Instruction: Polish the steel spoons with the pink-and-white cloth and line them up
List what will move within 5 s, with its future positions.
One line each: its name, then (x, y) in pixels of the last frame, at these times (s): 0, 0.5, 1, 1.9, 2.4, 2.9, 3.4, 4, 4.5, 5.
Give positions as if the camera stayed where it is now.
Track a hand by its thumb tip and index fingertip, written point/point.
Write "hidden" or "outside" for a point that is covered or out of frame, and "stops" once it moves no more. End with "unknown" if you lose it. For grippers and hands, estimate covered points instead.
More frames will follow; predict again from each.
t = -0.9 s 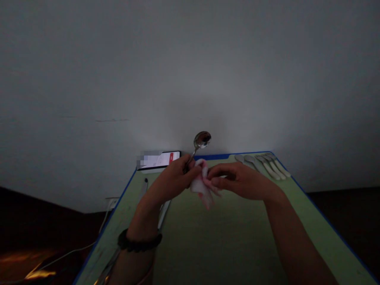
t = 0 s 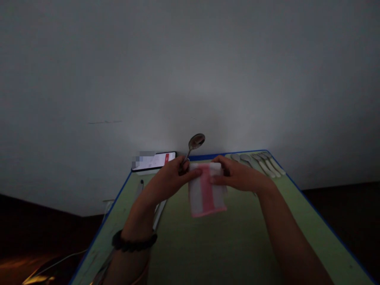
steel spoon: (189, 153) (199, 169) (202, 178) (196, 172) (201, 175) (197, 171) (193, 174) (189, 178) (193, 176) (198, 175)
pink-and-white striped cloth: (207, 189) (236, 172) (223, 161) (207, 168) (214, 171) (211, 165) (201, 163) (222, 150) (208, 175) (215, 179)
left hand: (202, 173)/(185, 175) (196, 172)/(195, 185) (197, 184)/(199, 193) (193, 176)/(194, 187) (196, 180)/(199, 189) (193, 176)/(196, 185) (189, 172)/(192, 180) (185, 184)/(186, 192) (193, 178)/(189, 189) (196, 179)/(194, 187)
right hand: (213, 181)/(211, 171) (227, 157)/(233, 158) (219, 165)/(221, 160) (209, 167)/(214, 156) (206, 169)/(208, 169) (206, 160)/(221, 153) (203, 184)/(200, 153) (232, 145)/(232, 146) (208, 170)/(205, 169) (208, 173)/(208, 174)

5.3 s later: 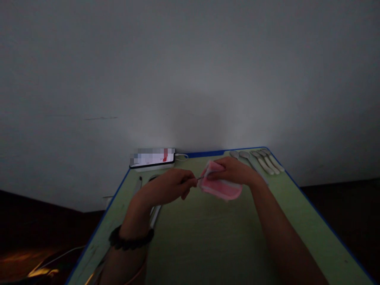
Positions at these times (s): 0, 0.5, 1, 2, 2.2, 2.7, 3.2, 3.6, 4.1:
steel spoon: (199, 179) (196, 177) (205, 182) (202, 179) (199, 178) (200, 165) (200, 181) stops
pink-and-white striped cloth: (219, 182) (221, 180) (234, 193) (229, 183) (228, 178) (221, 152) (229, 188) (233, 197) (230, 193)
left hand: (197, 181)/(193, 192) (195, 182)/(188, 196) (201, 185)/(193, 198) (198, 183)/(195, 195) (198, 182)/(192, 195) (204, 173)/(204, 185) (194, 187)/(189, 200) (196, 191)/(190, 205) (197, 190)/(189, 203)
right hand: (209, 178)/(209, 178) (214, 171)/(210, 173) (223, 182)/(215, 183) (220, 172)/(225, 169) (222, 161)/(226, 161) (237, 143)/(225, 147) (222, 174)/(214, 169) (222, 181)/(214, 180) (220, 179)/(215, 174)

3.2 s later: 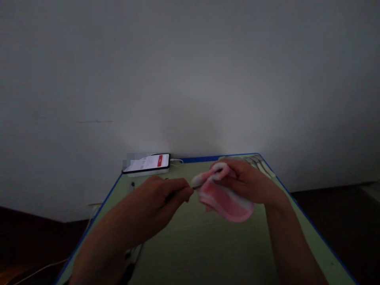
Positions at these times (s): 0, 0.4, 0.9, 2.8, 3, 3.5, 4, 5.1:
steel spoon: (195, 188) (198, 192) (197, 190) (195, 168) (194, 178) (198, 202) (194, 204) (196, 176)
pink-and-white striped cloth: (224, 195) (227, 203) (225, 199) (212, 166) (219, 185) (229, 222) (225, 224) (226, 193)
left hand: (190, 193)/(184, 207) (191, 197)/(185, 212) (192, 196)/(184, 210) (198, 175)/(196, 187) (192, 183)/(192, 194) (190, 208)/(181, 225) (189, 206)/(187, 217) (177, 179)/(177, 177)
right hand: (217, 181)/(209, 176) (217, 188)/(209, 187) (215, 186)/(210, 181) (218, 156)/(203, 159) (216, 167)/(210, 166) (217, 203)/(214, 207) (212, 205)/(215, 204) (223, 181)/(213, 176)

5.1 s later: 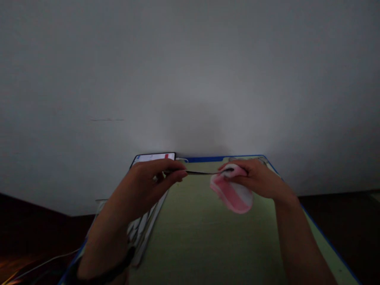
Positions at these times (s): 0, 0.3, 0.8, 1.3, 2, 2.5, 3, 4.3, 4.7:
steel spoon: (203, 173) (204, 166) (205, 168) (205, 167) (198, 177) (207, 177) (205, 184) (206, 169) (215, 174)
pink-and-white striped cloth: (232, 190) (228, 177) (230, 185) (231, 190) (225, 212) (229, 170) (217, 167) (231, 199) (231, 199)
left hand: (186, 174)/(185, 173) (188, 170)/(187, 168) (188, 168)/(188, 166) (186, 165)/(184, 163) (186, 166)/(186, 170) (198, 183)/(194, 197) (198, 185)/(194, 200) (181, 156)/(181, 155) (207, 168)/(208, 169)
right hand: (229, 179)/(219, 174) (232, 168)/(218, 161) (227, 173)/(218, 169) (228, 174)/(215, 170) (215, 196)/(209, 195) (233, 152)/(227, 153) (223, 153)/(213, 159) (225, 185)/(225, 191) (223, 185)/(228, 191)

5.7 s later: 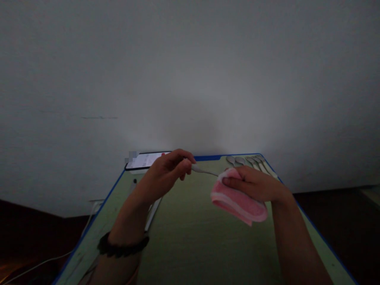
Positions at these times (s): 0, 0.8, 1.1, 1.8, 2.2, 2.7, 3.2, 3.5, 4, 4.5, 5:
steel spoon: (208, 173) (203, 170) (200, 169) (205, 172) (205, 174) (206, 176) (207, 183) (209, 185) (211, 187) stops
pink-and-white striped cloth: (237, 199) (217, 186) (216, 180) (228, 199) (222, 201) (234, 210) (235, 211) (237, 212) (237, 211) (240, 214) (242, 215)
left hand: (190, 163)/(193, 165) (200, 156)/(203, 168) (202, 159)/(204, 171) (198, 155)/(204, 166) (210, 163)/(212, 162) (202, 161)/(203, 162) (200, 197)/(206, 171) (204, 197)/(209, 180) (208, 199)/(214, 183) (210, 205)/(218, 186) (208, 204)/(214, 186)
right hand: (222, 183)/(231, 195) (213, 177)/(218, 175) (217, 167)/(214, 170) (216, 176)/(216, 186) (211, 172)/(215, 184) (215, 187)/(224, 191) (218, 188)/(226, 194) (219, 187)/(225, 194) (219, 191)/(225, 195) (220, 195)/(221, 197) (221, 193)/(225, 200)

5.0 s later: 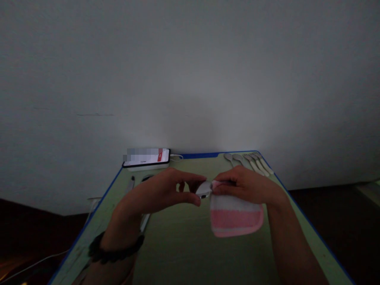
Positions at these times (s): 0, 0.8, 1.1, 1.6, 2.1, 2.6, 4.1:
steel spoon: (207, 188) (207, 188) (207, 188) (207, 188) (207, 187) (207, 186) (204, 176)
pink-and-white striped cloth: (236, 213) (232, 211) (234, 211) (231, 211) (230, 207) (229, 206) (225, 201)
left hand: (202, 203)/(210, 184) (204, 202)/(211, 185) (203, 201)/(210, 183) (204, 201)/(210, 184) (203, 198)/(209, 185) (203, 198)/(209, 184) (205, 178)/(197, 193)
right hand: (216, 192)/(220, 198) (214, 192)/(217, 197) (215, 191)/(219, 197) (218, 193)/(213, 192) (217, 190)/(214, 187) (217, 189)/(214, 187) (211, 180)/(211, 182)

